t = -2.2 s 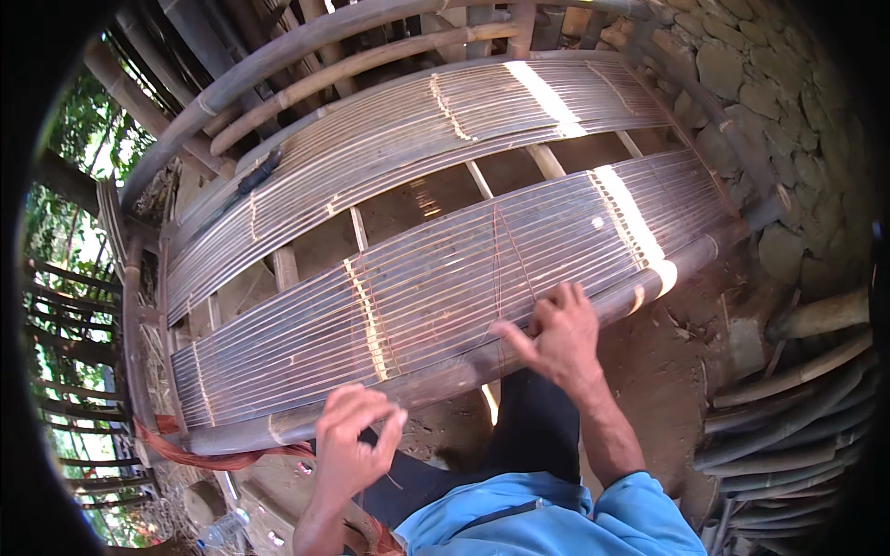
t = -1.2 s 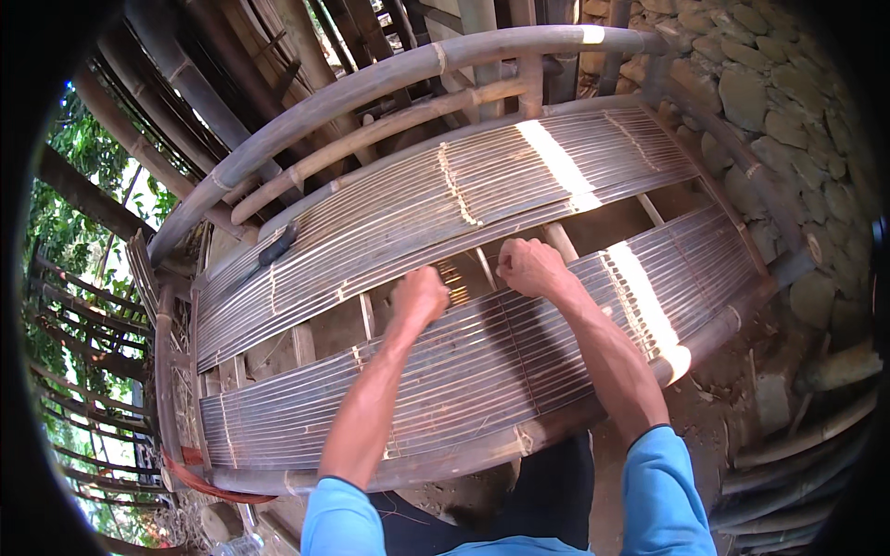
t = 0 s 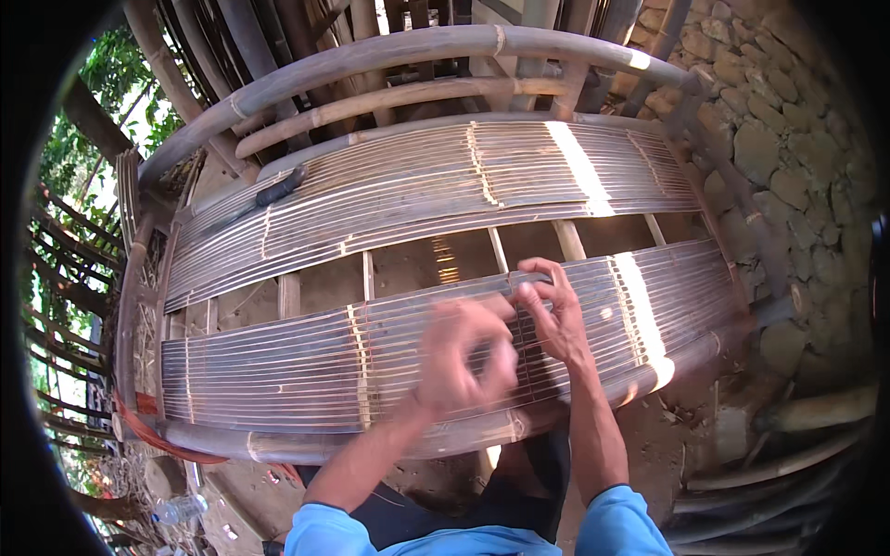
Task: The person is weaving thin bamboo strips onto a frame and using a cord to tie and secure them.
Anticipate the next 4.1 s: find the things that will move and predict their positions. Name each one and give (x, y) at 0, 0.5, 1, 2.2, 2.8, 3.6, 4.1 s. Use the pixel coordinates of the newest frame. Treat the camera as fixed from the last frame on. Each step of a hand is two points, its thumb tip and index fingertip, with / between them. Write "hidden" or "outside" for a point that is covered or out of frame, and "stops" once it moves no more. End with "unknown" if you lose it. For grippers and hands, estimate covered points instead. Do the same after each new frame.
thin reddish tying cord: (512, 295) (523, 290) (517, 311) (514, 335) stops
left hand: (549, 380)/(552, 356) (506, 277)/(485, 289) (507, 276)/(482, 293) (480, 272)/(454, 282) (461, 276)/(433, 294) stops
right hand: (509, 300)/(514, 309) (570, 256)/(546, 284) (474, 331)/(478, 351) (668, 309)/(689, 290) (677, 234)/(675, 246) (676, 250)/(675, 233) (635, 321)/(637, 315)

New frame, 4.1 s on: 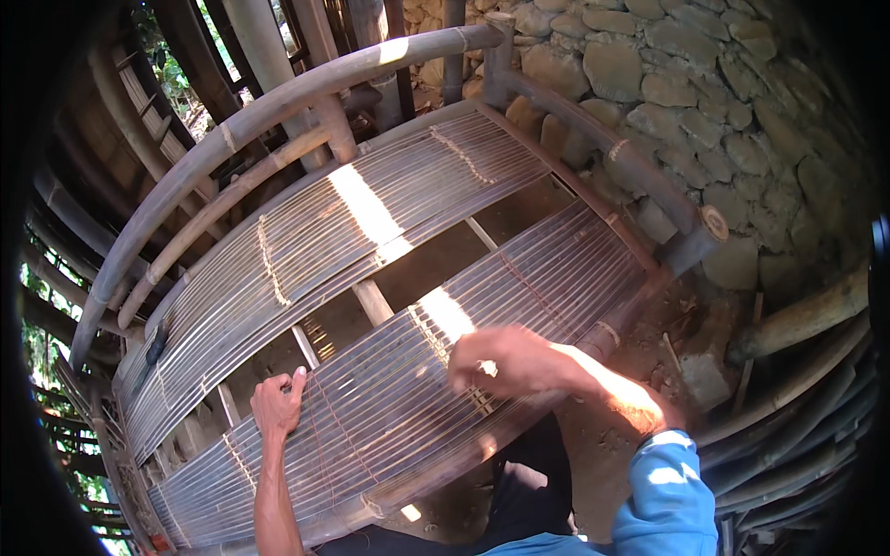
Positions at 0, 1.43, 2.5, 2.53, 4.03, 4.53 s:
thin reddish tying cord: (540, 297) (542, 369) (525, 354) (525, 354) (518, 363) (511, 351)
left hand: (301, 369)/(292, 394) (555, 390)/(555, 369) (484, 361)/(481, 361) (484, 362)/(481, 362) (479, 369)/(475, 371) (483, 370)/(477, 371)
right hand: (469, 366)/(472, 357) (545, 401)/(545, 394) (557, 356)/(561, 353) (557, 356)/(561, 354) (553, 365)/(557, 361) (551, 338)/(554, 333)

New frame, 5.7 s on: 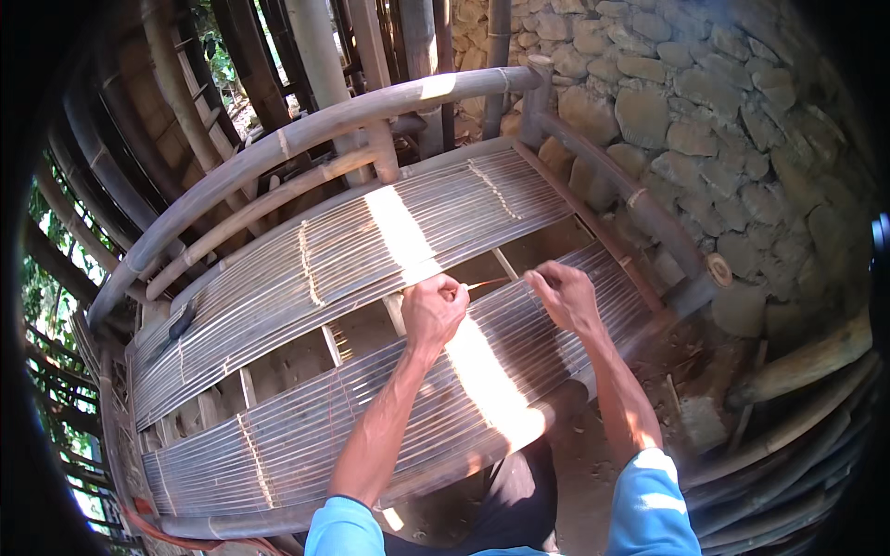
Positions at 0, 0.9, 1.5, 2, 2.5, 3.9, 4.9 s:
thin reddish tying cord: (492, 282) (511, 279) (536, 280) (530, 291) (568, 373) (544, 319) (544, 319)
left hand: (467, 290)/(462, 294) (510, 286)/(515, 288) (527, 275)/(510, 239) (524, 295)/(509, 243) (615, 434)/(643, 411) (432, 505)/(431, 497) (398, 498)/(397, 495)
right hand: (533, 276)/(540, 282) (510, 262)/(516, 262) (545, 273)/(551, 254) (538, 300)/(540, 279) (536, 310)/(542, 325) (583, 335)/(592, 320) (436, 393)/(453, 379)

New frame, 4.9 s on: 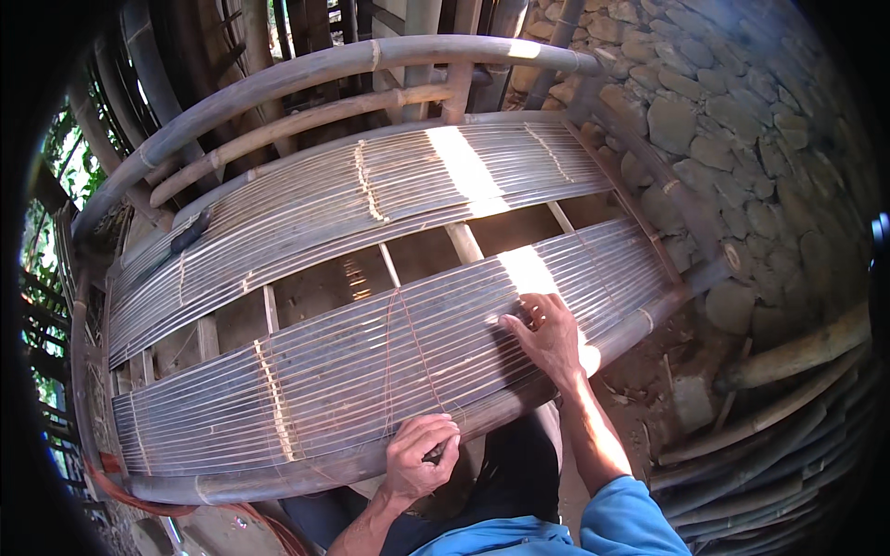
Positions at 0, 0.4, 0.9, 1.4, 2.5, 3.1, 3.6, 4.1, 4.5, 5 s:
thin reddish tying cord: (598, 271) (598, 271) (598, 271) (598, 271) (598, 271) (598, 271) (598, 271) (598, 271) (610, 266) (629, 283)
long thin bamboo strip: (348, 252) (348, 252) (321, 266) (319, 268) (367, 295) (372, 291) (372, 295) (354, 294) stops
left hand: (454, 437)/(456, 432) (381, 358)/(376, 343) (327, 286)/(295, 265) (323, 279)/(304, 269) (371, 292)/(354, 302) (374, 289)/(361, 299) (337, 303)/(327, 318) (329, 299)/(317, 313) (413, 274)/(408, 266) (619, 325)/(627, 304)
right hand: (499, 322)/(515, 310) (531, 239)/(521, 250) (488, 221)/(491, 212) (494, 213)/(500, 209) (489, 245)/(518, 251) (490, 249)/(510, 257) (590, 208)/(593, 214) (598, 234)/(603, 219) (623, 302)/(631, 295) (613, 334)/(607, 327)

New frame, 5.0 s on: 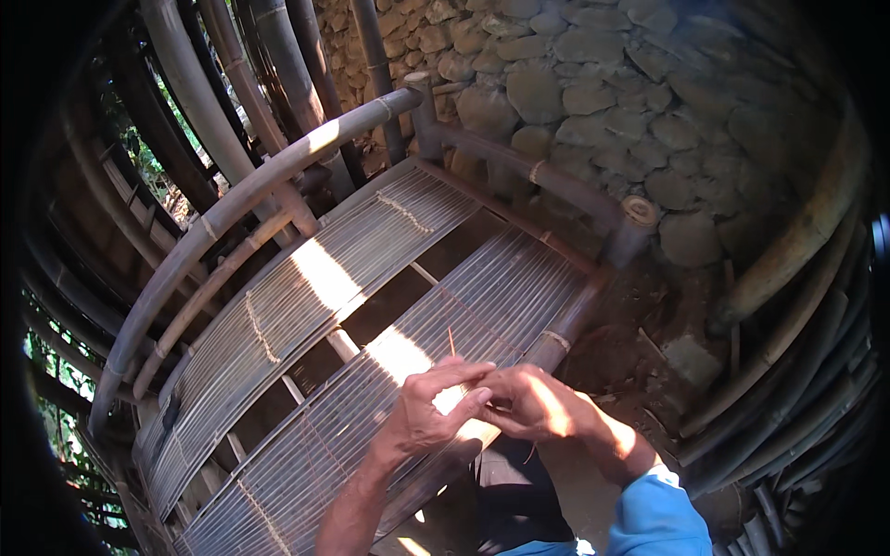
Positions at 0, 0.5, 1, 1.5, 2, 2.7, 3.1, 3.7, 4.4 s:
thin reddish tying cord: (327, 445) (327, 445) (327, 445) (327, 445) (327, 445) (327, 445) (327, 445) (323, 469) (326, 394)
thin reddish tying cord: (456, 354) (404, 286) (424, 292) (448, 265) (446, 291) (433, 311) (458, 323) stops
left hand: (477, 393)/(480, 367) (377, 317)/(375, 317) (423, 293)/(428, 296) (447, 282)/(437, 254) (437, 305)/(412, 282) (415, 302)/(410, 319) (423, 357)/(391, 328) (349, 523)/(344, 532) (290, 409)/(293, 412)
right hand: (473, 405)/(471, 396) (427, 250)/(442, 271) (425, 266)/(437, 282) (447, 249)/(457, 251) (455, 271)/(455, 289) (454, 300)/(450, 316) (550, 316)/(538, 315) (390, 414)/(380, 394) (307, 382)/(315, 379)

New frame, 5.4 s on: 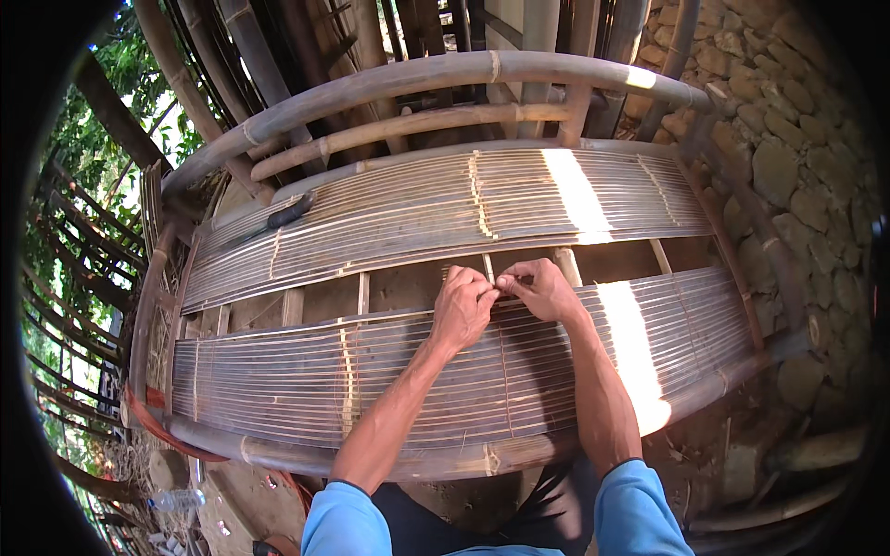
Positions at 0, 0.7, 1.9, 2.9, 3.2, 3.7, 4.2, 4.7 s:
thin reddish tying cord: (496, 292) (497, 323) (520, 335) (520, 335) (520, 335) (520, 335) (520, 335) hidden
thin tan tying cord: (357, 368) (357, 368) (371, 386) (388, 309) (390, 306) (373, 321) (353, 343) (330, 353)
left hand: (496, 295)/(492, 291) (467, 369)/(464, 400) (368, 437)/(345, 446) (360, 299)/(364, 297) (363, 293)/(369, 280) (336, 336)/(338, 325) (303, 387)/(302, 413) (316, 374)/(299, 397)
right hand: (503, 280)/(505, 282) (509, 295)/(532, 304) (384, 360)/(374, 333) (398, 301)/(400, 287) (404, 298)/(404, 294) (395, 302)/(405, 296) (384, 314)/(399, 312) (335, 359)/(365, 351)

